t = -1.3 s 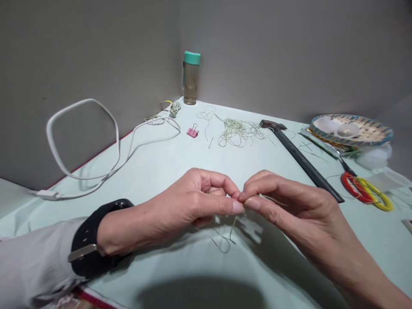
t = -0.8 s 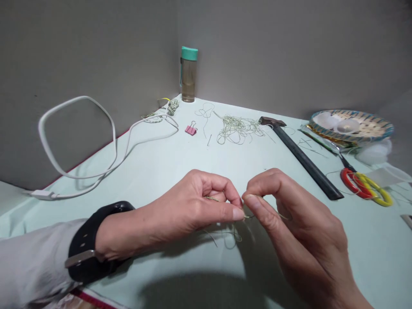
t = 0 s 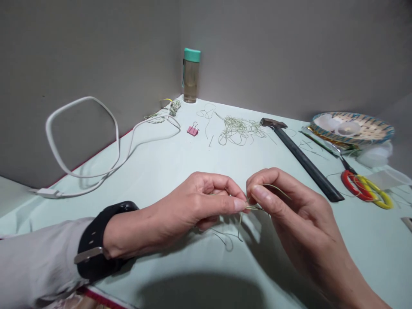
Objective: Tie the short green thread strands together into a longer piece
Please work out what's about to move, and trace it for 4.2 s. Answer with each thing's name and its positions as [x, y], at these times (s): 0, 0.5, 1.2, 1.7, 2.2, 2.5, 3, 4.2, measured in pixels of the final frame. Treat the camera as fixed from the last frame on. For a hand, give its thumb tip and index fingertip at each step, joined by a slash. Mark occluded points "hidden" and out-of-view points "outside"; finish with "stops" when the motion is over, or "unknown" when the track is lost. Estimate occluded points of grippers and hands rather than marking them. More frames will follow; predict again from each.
green thread strands: [248, 207] [245, 205] [246, 200] [240, 221] [247, 225] [247, 201] [237, 181] [238, 189]
left hand: [263, 207]/[245, 211] [252, 199]/[248, 216] [258, 198]/[247, 214] [248, 213]/[243, 219] [253, 226]/[250, 231] [256, 205]/[247, 213] [244, 184]/[236, 192] [232, 192]/[237, 201]
right hand: [251, 185]/[251, 202] [254, 184]/[252, 200] [253, 186]/[252, 198] [251, 186]/[254, 204] [252, 187]/[258, 208] [255, 170]/[250, 169] [268, 187]/[265, 193] [233, 203]/[236, 234]

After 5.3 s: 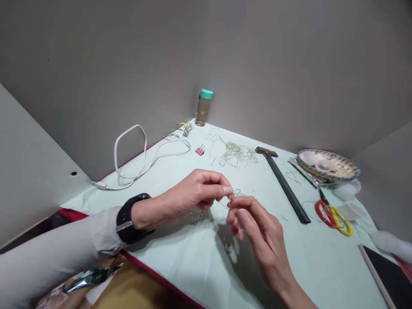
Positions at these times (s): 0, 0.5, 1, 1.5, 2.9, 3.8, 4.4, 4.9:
green thread strands: [232, 197] [239, 201] [237, 203] [237, 204] [231, 195] [230, 193] [239, 192] [249, 184]
left hand: [244, 190]/[230, 201] [245, 197]/[237, 207] [239, 197]/[234, 207] [237, 202]/[235, 208] [234, 197]/[229, 197] [236, 192]/[225, 194] [231, 192]/[227, 199] [231, 184]/[227, 195]
right hand: [240, 205]/[228, 212] [245, 201]/[243, 214] [247, 202]/[243, 217] [244, 204]/[241, 218] [229, 205]/[226, 224] [225, 210]/[222, 221] [258, 194]/[256, 204] [283, 181]/[285, 193]

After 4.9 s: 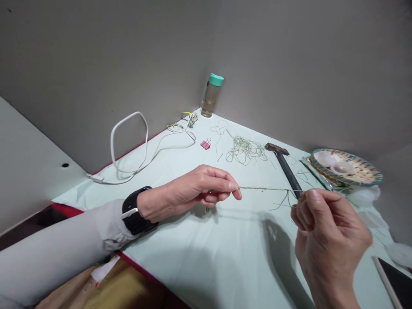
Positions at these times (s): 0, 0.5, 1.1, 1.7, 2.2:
green thread strands: [265, 189] [252, 183] [241, 205] [245, 199] [243, 179]
left hand: [245, 189]/[239, 199] [243, 182]/[236, 196] [243, 197]/[235, 200] [235, 190]/[228, 194] [228, 180]/[223, 184]
right hand: [307, 187]/[306, 201] [291, 186]/[291, 184] [248, 210]/[249, 232] [272, 208]/[263, 215] [269, 191]/[263, 193]

